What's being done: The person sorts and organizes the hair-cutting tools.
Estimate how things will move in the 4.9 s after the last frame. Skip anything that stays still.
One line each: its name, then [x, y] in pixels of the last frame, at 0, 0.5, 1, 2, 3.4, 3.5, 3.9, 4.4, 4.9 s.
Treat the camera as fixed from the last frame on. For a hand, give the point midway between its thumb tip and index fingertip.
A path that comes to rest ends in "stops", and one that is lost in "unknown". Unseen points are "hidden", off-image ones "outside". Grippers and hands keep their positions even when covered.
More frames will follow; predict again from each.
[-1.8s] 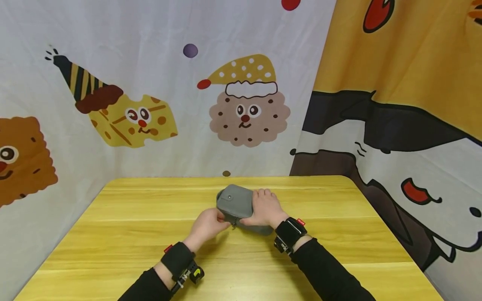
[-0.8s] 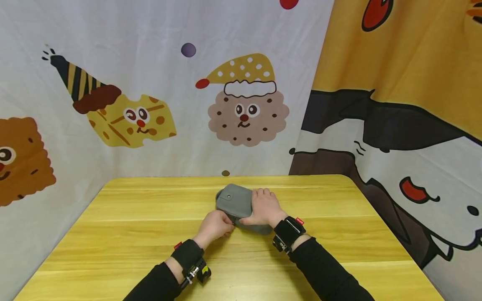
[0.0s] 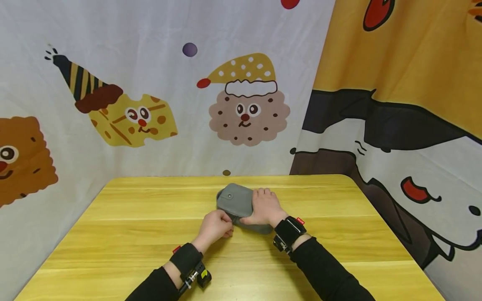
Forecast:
left hand: [233, 226] [232, 225] [228, 224] [223, 221] [210, 212] [210, 211] [209, 208] [209, 204] [210, 201]

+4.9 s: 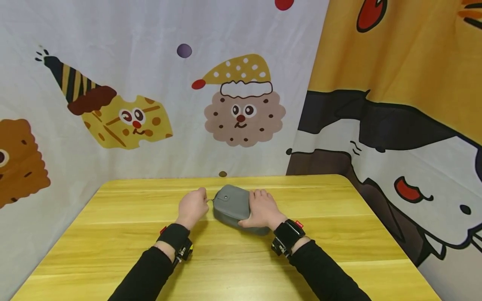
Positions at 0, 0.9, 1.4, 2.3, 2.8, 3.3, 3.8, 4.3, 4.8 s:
gray zippered case: [242, 211] [243, 213] [246, 219] [250, 224] [250, 224] [254, 225] [256, 224] stops
left hand: [206, 203] [209, 203] [211, 204] [216, 205] [216, 206] [218, 210] [218, 213] stops
right hand: [245, 209] [248, 213] [250, 219] [254, 222] [254, 222] [259, 221] [257, 216] [237, 208] [234, 232]

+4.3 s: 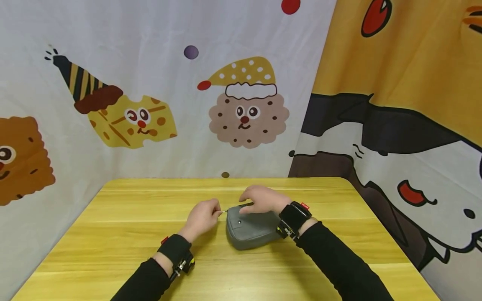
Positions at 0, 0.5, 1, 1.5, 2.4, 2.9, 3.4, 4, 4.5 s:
gray zippered case: [258, 224] [259, 221] [260, 215] [256, 207] stops
left hand: [221, 214] [221, 215] [223, 220] [231, 227] [238, 231] [232, 219] [236, 219] stops
right hand: [240, 209] [237, 232] [242, 225] [252, 222] stops

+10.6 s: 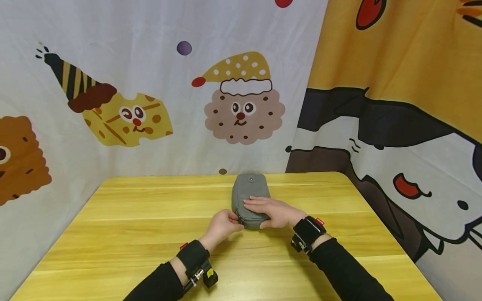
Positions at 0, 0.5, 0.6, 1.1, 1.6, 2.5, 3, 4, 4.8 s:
left hand: [241, 225] [241, 228] [241, 229] [243, 230] [240, 229] [236, 227] [234, 225] [228, 220] [229, 213]

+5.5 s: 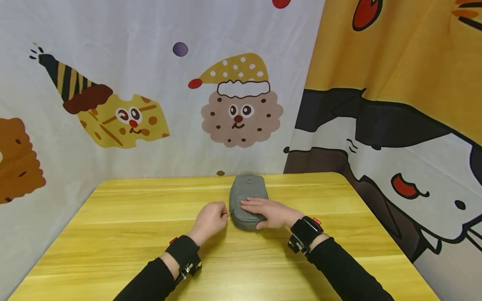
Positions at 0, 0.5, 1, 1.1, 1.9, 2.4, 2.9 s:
left hand: [227, 218] [231, 217] [244, 214] [245, 213] [245, 217] [242, 216] [229, 212]
right hand: [250, 219] [248, 205] [259, 186] [259, 184] [258, 186] [258, 187] [268, 197]

